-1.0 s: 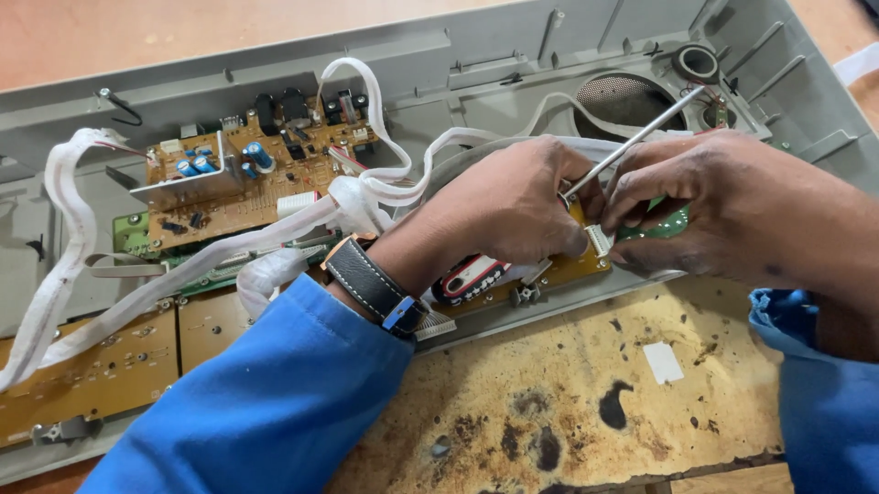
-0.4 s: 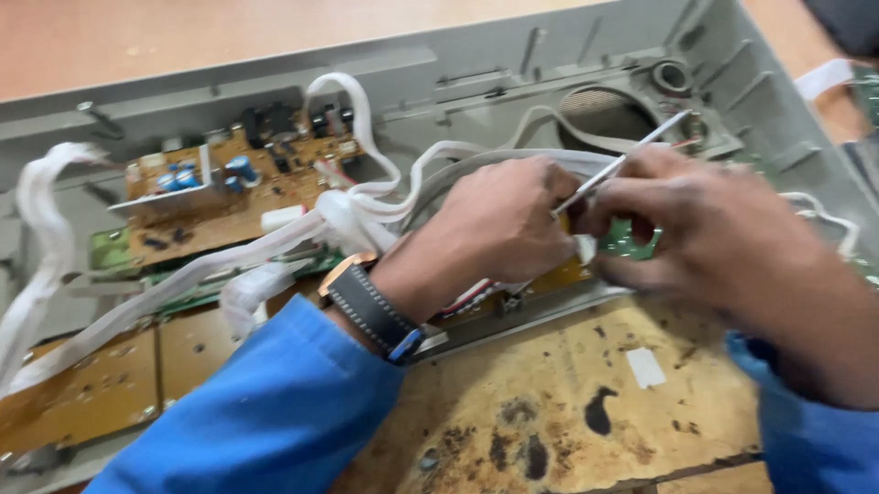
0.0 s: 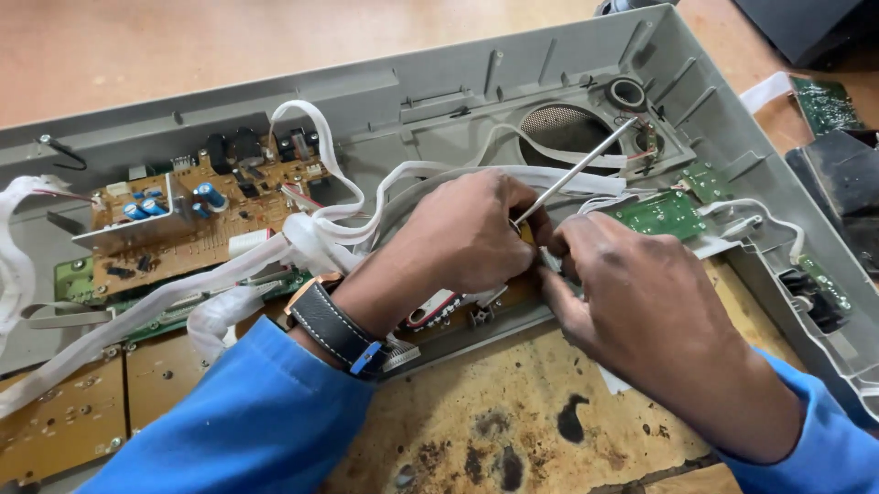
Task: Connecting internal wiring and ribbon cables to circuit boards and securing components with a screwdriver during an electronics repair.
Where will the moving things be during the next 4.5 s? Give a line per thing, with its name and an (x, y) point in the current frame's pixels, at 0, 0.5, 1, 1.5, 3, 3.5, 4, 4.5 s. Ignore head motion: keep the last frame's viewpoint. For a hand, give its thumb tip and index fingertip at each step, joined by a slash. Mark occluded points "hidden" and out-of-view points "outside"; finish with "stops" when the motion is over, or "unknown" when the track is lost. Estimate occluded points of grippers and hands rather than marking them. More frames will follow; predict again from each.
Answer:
short wire bundle with white connector: (584, 213) (585, 206) (567, 224) stops
left hand: (517, 248)/(543, 254) (529, 238)/(517, 242) (522, 241)/(526, 247) (521, 245)/(536, 251) stops
right hand: (543, 276)/(573, 263) (547, 272)/(557, 257) (548, 262)/(564, 275) (550, 275)/(564, 278) (542, 277)/(560, 266) (551, 278)/(564, 275) (548, 272)/(564, 268) (551, 271)/(558, 277)

